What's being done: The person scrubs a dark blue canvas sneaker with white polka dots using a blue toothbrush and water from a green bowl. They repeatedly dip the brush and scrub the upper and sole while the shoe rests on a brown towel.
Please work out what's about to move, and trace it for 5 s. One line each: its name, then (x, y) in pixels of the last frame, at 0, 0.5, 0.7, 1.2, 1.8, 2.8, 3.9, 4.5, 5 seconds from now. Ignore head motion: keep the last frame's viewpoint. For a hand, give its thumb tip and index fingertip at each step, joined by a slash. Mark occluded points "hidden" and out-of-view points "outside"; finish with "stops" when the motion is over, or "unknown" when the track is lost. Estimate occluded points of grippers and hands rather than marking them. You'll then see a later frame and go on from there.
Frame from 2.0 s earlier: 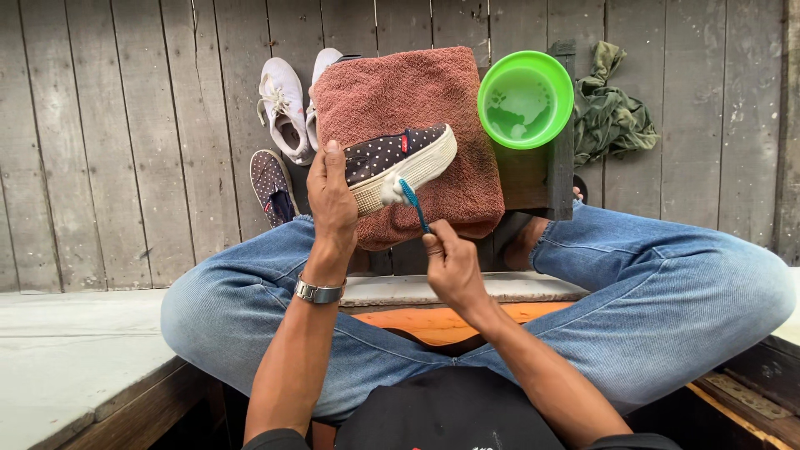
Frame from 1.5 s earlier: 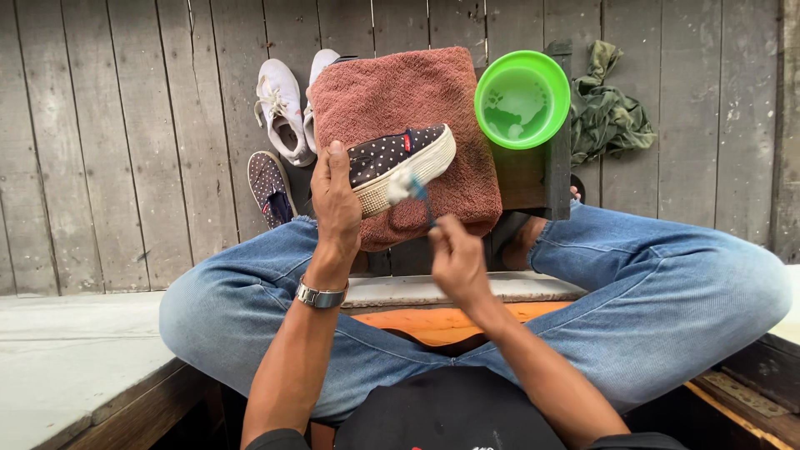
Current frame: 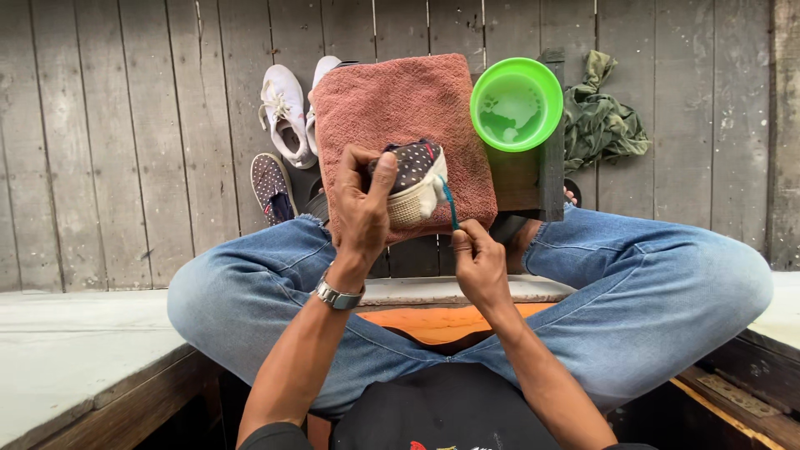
blue toothbrush: (451, 205) (451, 211) (441, 225) (444, 223) (451, 211) (445, 216) (447, 219) (451, 207) (444, 220)
right hand: (461, 229)/(450, 243) (458, 234)/(450, 246) (449, 248)/(444, 262) (454, 248)/(446, 264) (459, 234)/(450, 248) (452, 241)/(442, 256) (454, 241)/(448, 258) (459, 230)/(448, 247) (449, 241)/(443, 256)

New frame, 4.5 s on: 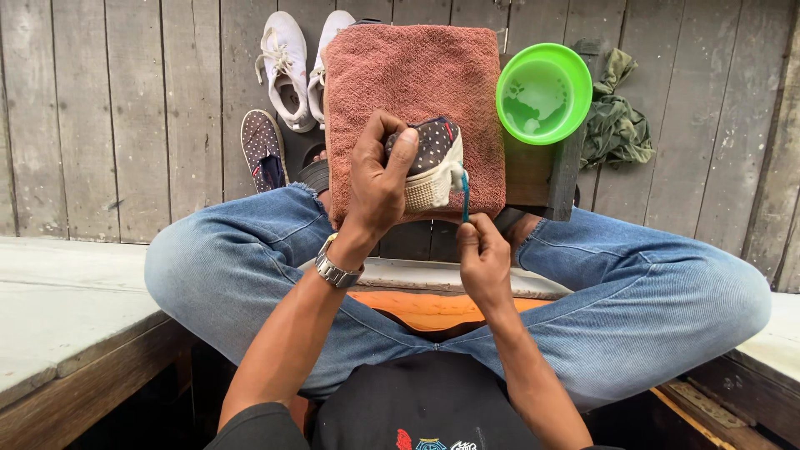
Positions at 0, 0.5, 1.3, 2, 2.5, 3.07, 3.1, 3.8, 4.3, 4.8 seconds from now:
dark blue polka-dot sneaker: (426, 159) (426, 161) (434, 166) (440, 168) (439, 166) (434, 166) (434, 166) (431, 166) (425, 161) (423, 162)
blue toothbrush: (466, 198) (457, 210) (478, 195) (463, 216) (452, 223) (451, 219) (456, 216) (460, 207) (463, 204) (462, 199)
left hand: (410, 135)/(413, 142) (406, 136)/(409, 143) (420, 145)/(422, 151) (429, 147)/(431, 154) (423, 145)/(424, 155) (417, 142)/(419, 151) (417, 142)/(419, 151) (411, 142)/(416, 151) (407, 136)/(412, 145) (405, 139)/(411, 148)
right hand: (472, 222)/(457, 238) (461, 233)/(451, 247) (482, 219)/(466, 240) (469, 238)/(457, 254) (461, 246)/(452, 262) (466, 242)/(451, 258) (465, 242)/(450, 258) (466, 240)/(453, 254) (469, 228)/(456, 245) (462, 225)/(456, 237)

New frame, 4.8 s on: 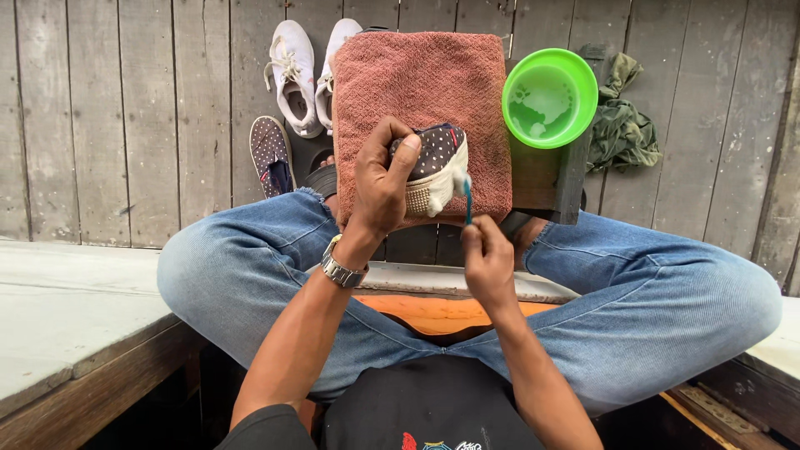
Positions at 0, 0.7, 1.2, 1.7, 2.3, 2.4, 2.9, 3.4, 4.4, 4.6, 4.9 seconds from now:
dark blue polka-dot sneaker: (431, 165) (428, 167) (432, 160) (428, 162) (423, 159) (428, 155) (420, 160) (417, 156) (399, 158) (397, 155) (404, 158)
blue toothbrush: (469, 201) (453, 217) (468, 193) (459, 202) (465, 189) (464, 188) (462, 188) (446, 196) (453, 184) (433, 192) (440, 187)
left hand: (414, 142)/(420, 151) (410, 142)/(414, 151) (413, 135)/(418, 144) (409, 137)/(414, 146) (395, 130)/(398, 139) (400, 128)/(405, 135) (394, 130)/(397, 139) (395, 128)/(399, 137) (367, 135)/(371, 145) (364, 129)/(369, 141) (375, 132)/(378, 141)
right hand: (469, 227)/(463, 239) (459, 244)/(449, 262) (469, 217)/(457, 231) (460, 225)/(450, 240) (466, 213)/(456, 228) (466, 210)/(458, 227) (463, 212)/(451, 226) (448, 223)/(438, 238) (454, 209)/(445, 218) (437, 220)/(429, 232) (444, 215)/(433, 224)

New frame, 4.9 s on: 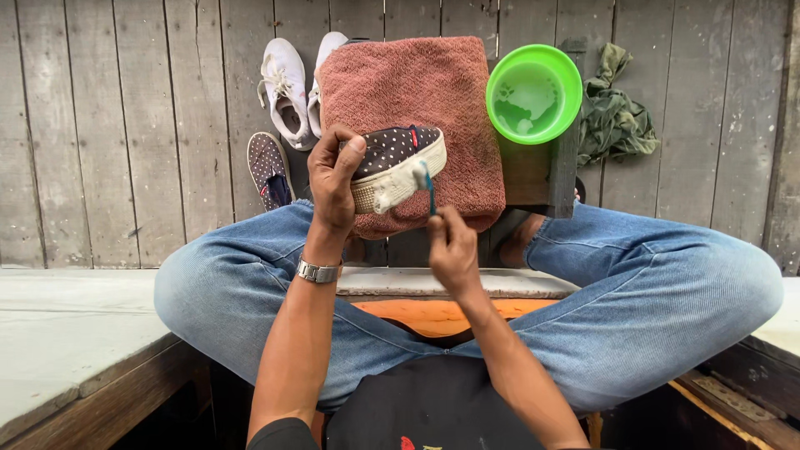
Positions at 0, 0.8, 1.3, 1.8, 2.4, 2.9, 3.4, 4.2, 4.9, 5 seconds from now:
blue toothbrush: (431, 190) (426, 194) (448, 184) (451, 183) (450, 172) (432, 182) (435, 184) (443, 177) (439, 182) (447, 172)
left hand: (359, 140)/(363, 150) (364, 144)/(366, 153) (365, 141)/(367, 150) (359, 140)/(361, 151) (347, 138)/(347, 148) (330, 138)/(330, 147) stops
right hand: (437, 217)/(427, 227) (430, 223)/(421, 235) (449, 207)/(439, 220) (452, 206)/(442, 220) (452, 197)/(443, 209) (435, 204)/(426, 215) (433, 211)/(423, 222) (442, 201)/(435, 219) (440, 205)/(433, 215) (446, 197)/(436, 208)

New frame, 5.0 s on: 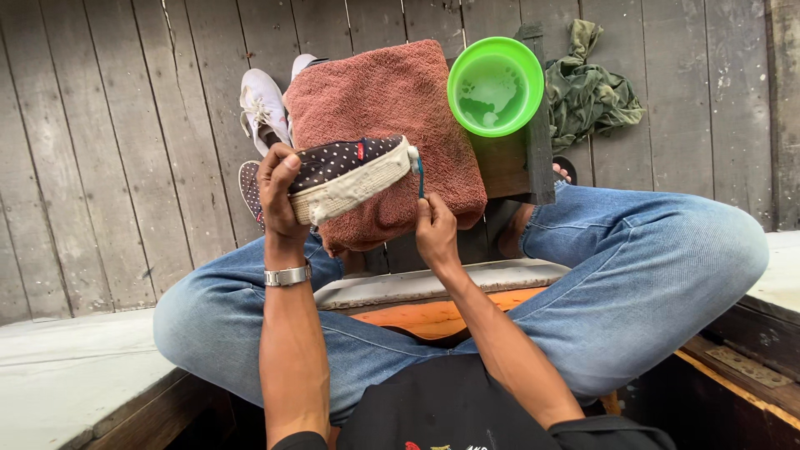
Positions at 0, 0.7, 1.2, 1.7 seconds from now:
blue toothbrush: (421, 176) (404, 194) (418, 180) (418, 187)
left hand: (293, 161)/(298, 169) (298, 164)/(303, 172) (304, 162)/(309, 168) (309, 161)/(316, 171)
right hand: (423, 201)/(416, 213) (411, 220)/(406, 235) (421, 206)/(418, 218) (422, 210)/(415, 223)

